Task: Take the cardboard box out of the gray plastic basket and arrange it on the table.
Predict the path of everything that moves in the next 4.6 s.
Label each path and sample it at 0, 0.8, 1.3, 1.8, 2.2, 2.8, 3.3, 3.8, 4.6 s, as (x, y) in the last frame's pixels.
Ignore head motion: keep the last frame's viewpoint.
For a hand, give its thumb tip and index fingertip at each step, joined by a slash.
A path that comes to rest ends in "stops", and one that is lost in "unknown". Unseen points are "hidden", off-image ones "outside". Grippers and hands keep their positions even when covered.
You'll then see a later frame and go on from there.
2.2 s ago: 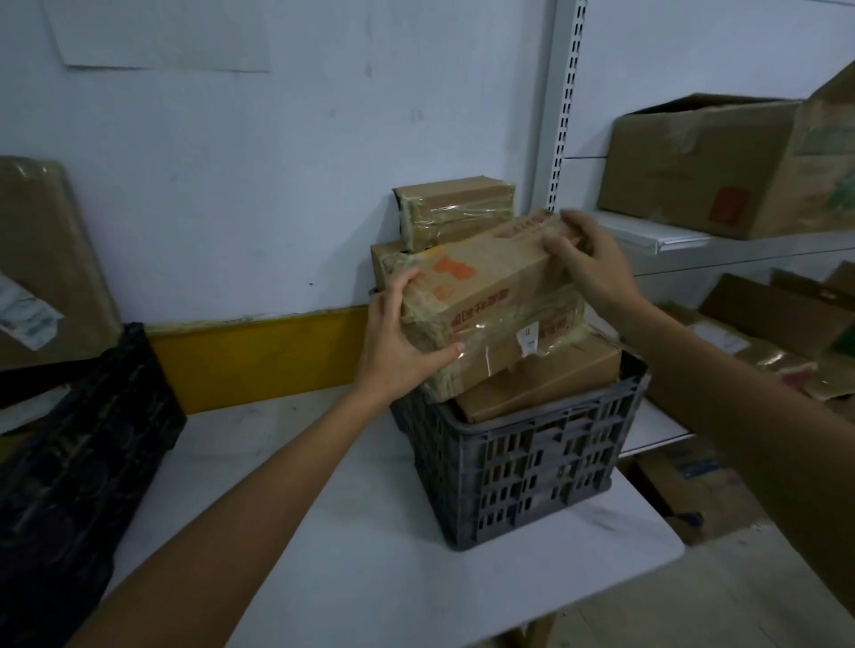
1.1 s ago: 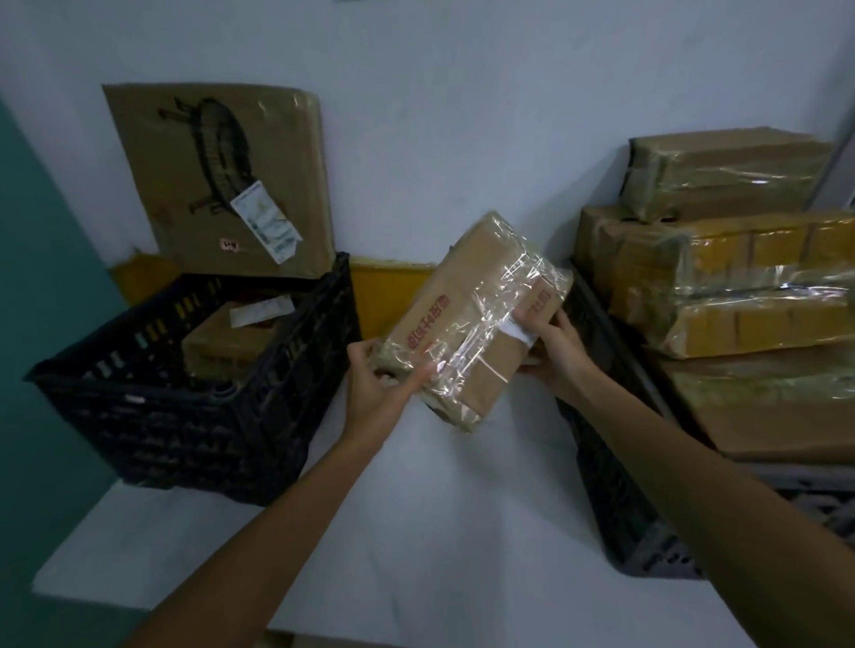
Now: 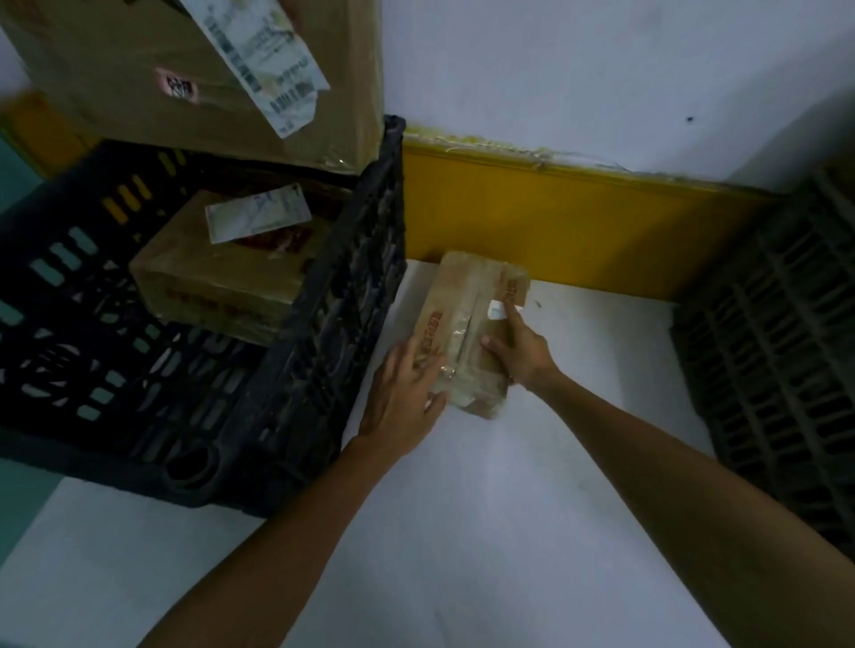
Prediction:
taped cardboard box with red print: (468, 330) (440, 287) (438, 309) stops
yellow taped box: outside outside outside outside outside outside (590, 296) (575, 357) (555, 305)
left hand: (444, 389)/(444, 361) (510, 337)/(504, 288) outside outside outside outside (623, 436)/(509, 366) (575, 407)/(558, 357) (577, 355)/(564, 294)
right hand: (482, 333)/(505, 297) (532, 258)/(548, 216) outside unknown

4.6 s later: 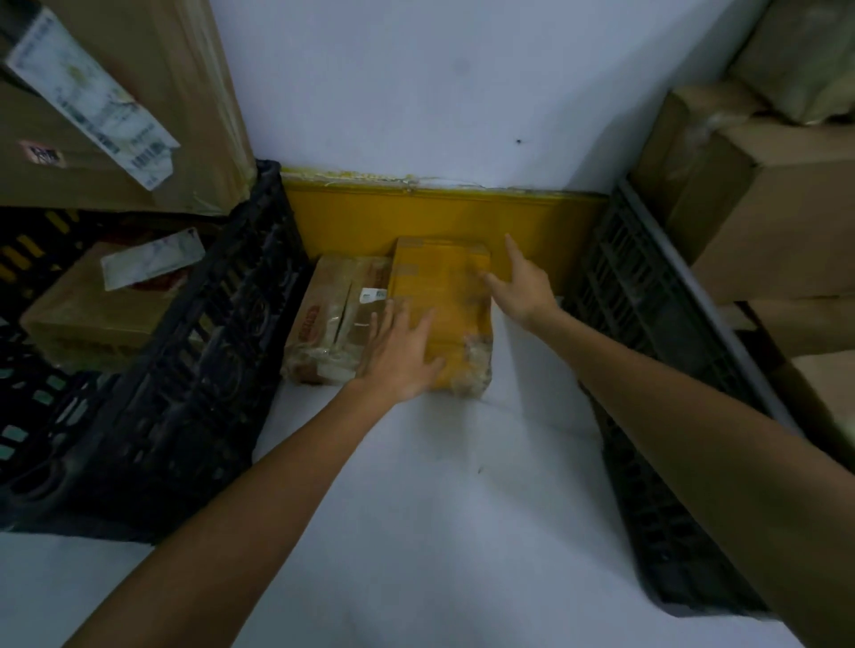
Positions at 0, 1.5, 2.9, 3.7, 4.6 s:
cardboard box with wide tape strip: (826, 398) outside outside (609, 216) (637, 249)
left hand: (445, 350)/(431, 298) outside/(848, 324) outside (631, 362)/(508, 205) (665, 338)/(549, 206)
right hand: (481, 267)/(512, 229) outside outside (684, 95)/(734, 13) (682, 146)/(697, 126)

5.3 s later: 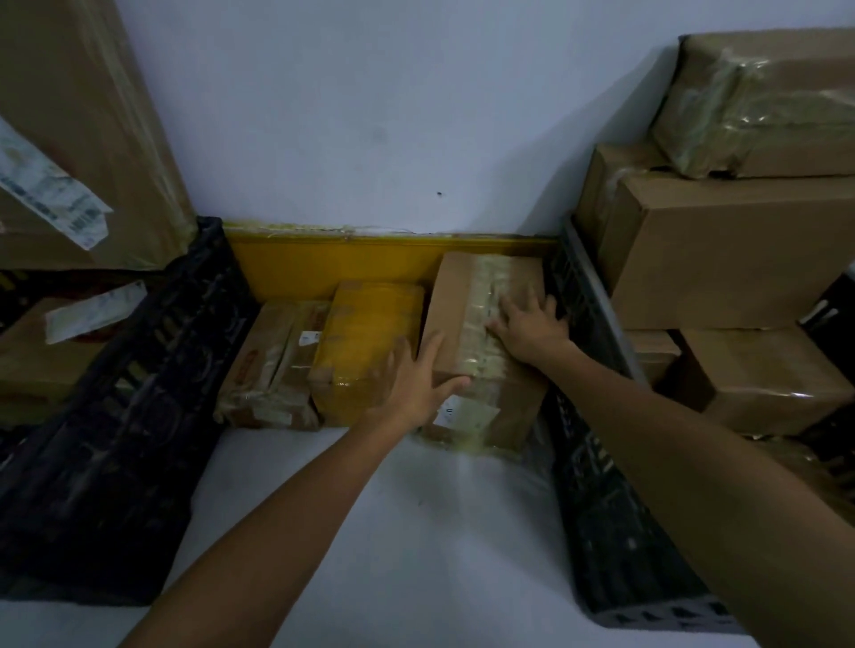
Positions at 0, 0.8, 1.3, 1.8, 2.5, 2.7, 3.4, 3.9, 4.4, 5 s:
flat cardboard box with taped sides: (764, 104) (764, 104) (830, 99) (847, 41) (320, 182) (279, 246) (249, 326) (257, 320) stops
large cardboard box with split seam: (721, 240) (721, 240) (721, 240) (721, 240) (721, 240) (721, 240) (721, 240) (721, 240) (721, 240) (766, 242)
left hand: (470, 376)/(439, 329) (676, 235)/(659, 163) (795, 121)/(751, 26) (824, 22)/(711, 14) (333, 272)/(245, 180) (296, 329)/(214, 257) (249, 359)/(224, 341) (304, 297)/(291, 245) (628, 225)/(618, 165) (712, 248)/(700, 179)
right hand: (488, 317)/(503, 291) (721, 131)/(749, 75) outside outside (395, 141)/(418, 101) (317, 200)/(344, 162) (292, 289)/(304, 270) (322, 224)/(329, 175) (676, 125)/(705, 65) (853, 174)/outside

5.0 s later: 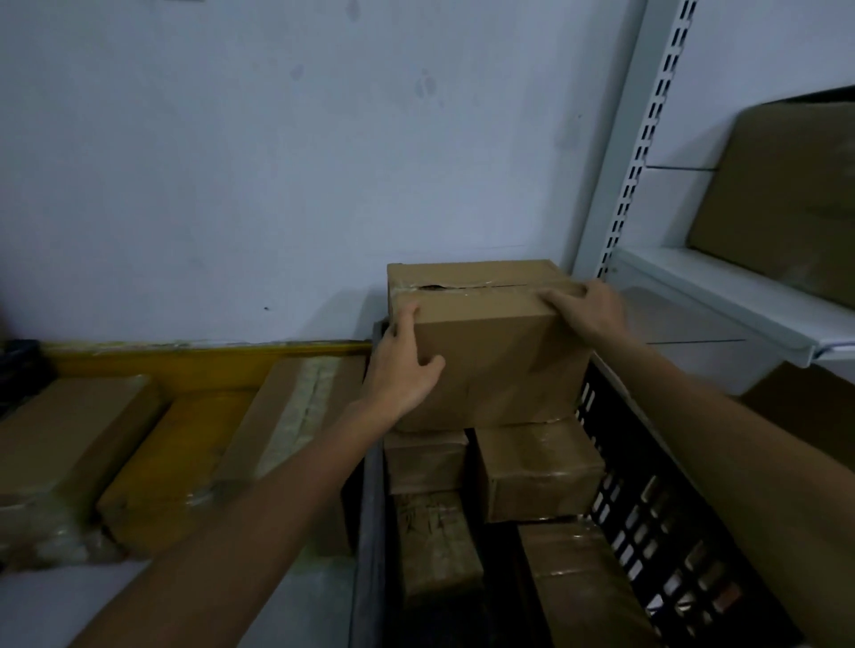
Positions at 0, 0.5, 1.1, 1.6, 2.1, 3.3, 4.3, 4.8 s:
large cardboard box with split seam: (488, 341) (412, 235) (66, 418) (21, 632) outside outside stops
long cardboard box with clear tape: (537, 468) (537, 468) (537, 468) (537, 468) (537, 468) (537, 468) (539, 416) (465, 300)
left hand: (438, 349)/(419, 295) (330, 263)/(249, 192) outside outside outside (448, 427)/(438, 383) (533, 433)/(497, 393) (448, 361)/(412, 298)
right hand: (540, 287)/(566, 299) (488, 190)/(523, 180) (41, 367)/(74, 311) outside outside (484, 368)/(498, 330) (541, 376)/(549, 374) (500, 269)/(516, 244)

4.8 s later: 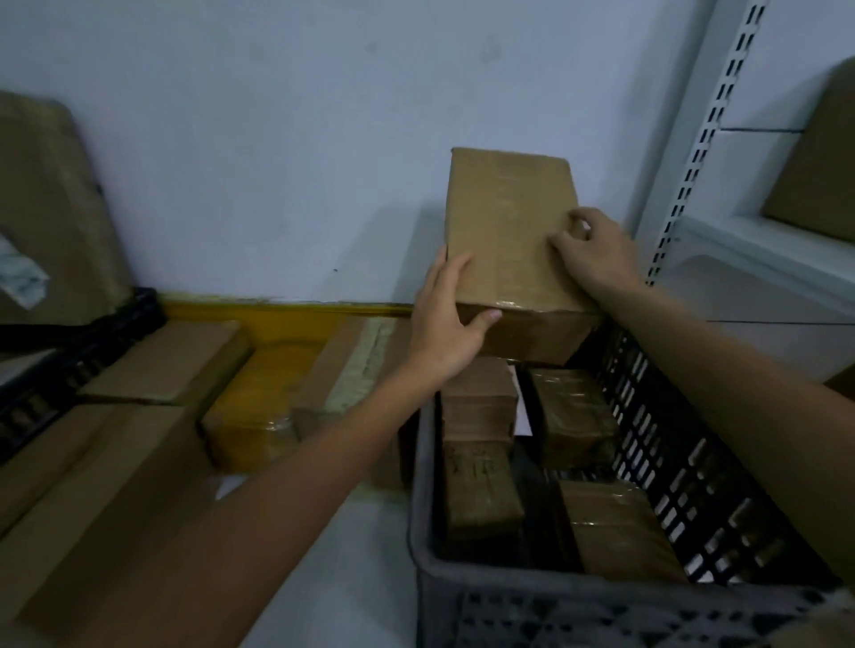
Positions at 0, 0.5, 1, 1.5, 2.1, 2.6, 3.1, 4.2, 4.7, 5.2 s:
long cardboard box with clear tape: (518, 251) (335, 285) (363, 345) stops
small plain cardboard box: (478, 398) (478, 398) (478, 398) (478, 398) (482, 362) (522, 315) (363, 170) (250, 350) stops
left hand: (499, 307)/(469, 248) (302, 324)/(287, 276) (334, 380)/(340, 325) (504, 333)/(489, 297) (503, 401)/(482, 360) (523, 352)/(489, 303) (370, 223)/(327, 152) (238, 379)/(236, 335) (227, 316)/(227, 276) (428, 273)/(429, 228)
right hand: (553, 226)/(572, 204) (377, 261)/(406, 240) (402, 318)/(414, 313) (519, 296)/(529, 285) (482, 361)/(504, 337) (532, 312)/(539, 299) (393, 167)/(435, 132) (273, 341)/(290, 341) (248, 273)/(266, 231) (448, 252)/(469, 213)

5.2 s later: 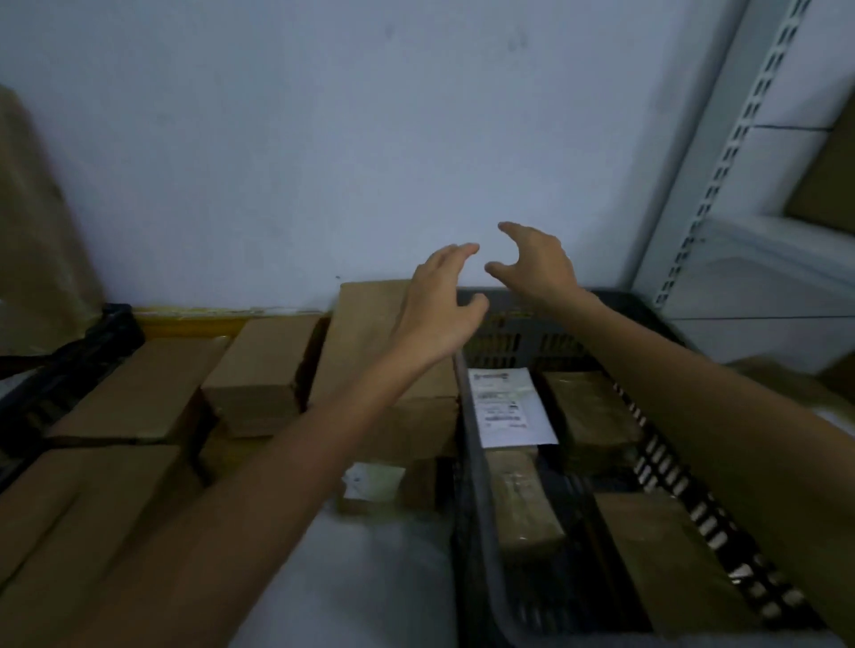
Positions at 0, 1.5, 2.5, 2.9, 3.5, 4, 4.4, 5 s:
small tape-wrapped box: (590, 418) (584, 260) (148, 319) (161, 343) stops
left hand: (479, 290)/(475, 239) (623, 305)/(551, 248) (115, 354)/(101, 307) (117, 355)/(114, 328) (320, 296)/(326, 260) (567, 413)/(560, 382) (526, 490)/(497, 454) (567, 503)/(504, 486)
right hand: (486, 262)/(504, 218) (601, 240)/(628, 223) (141, 296)/(183, 271) (173, 318)/(203, 304) (376, 243)/(388, 198) (601, 356)/(607, 321) (550, 467)/(545, 422) (539, 479)/(534, 445)

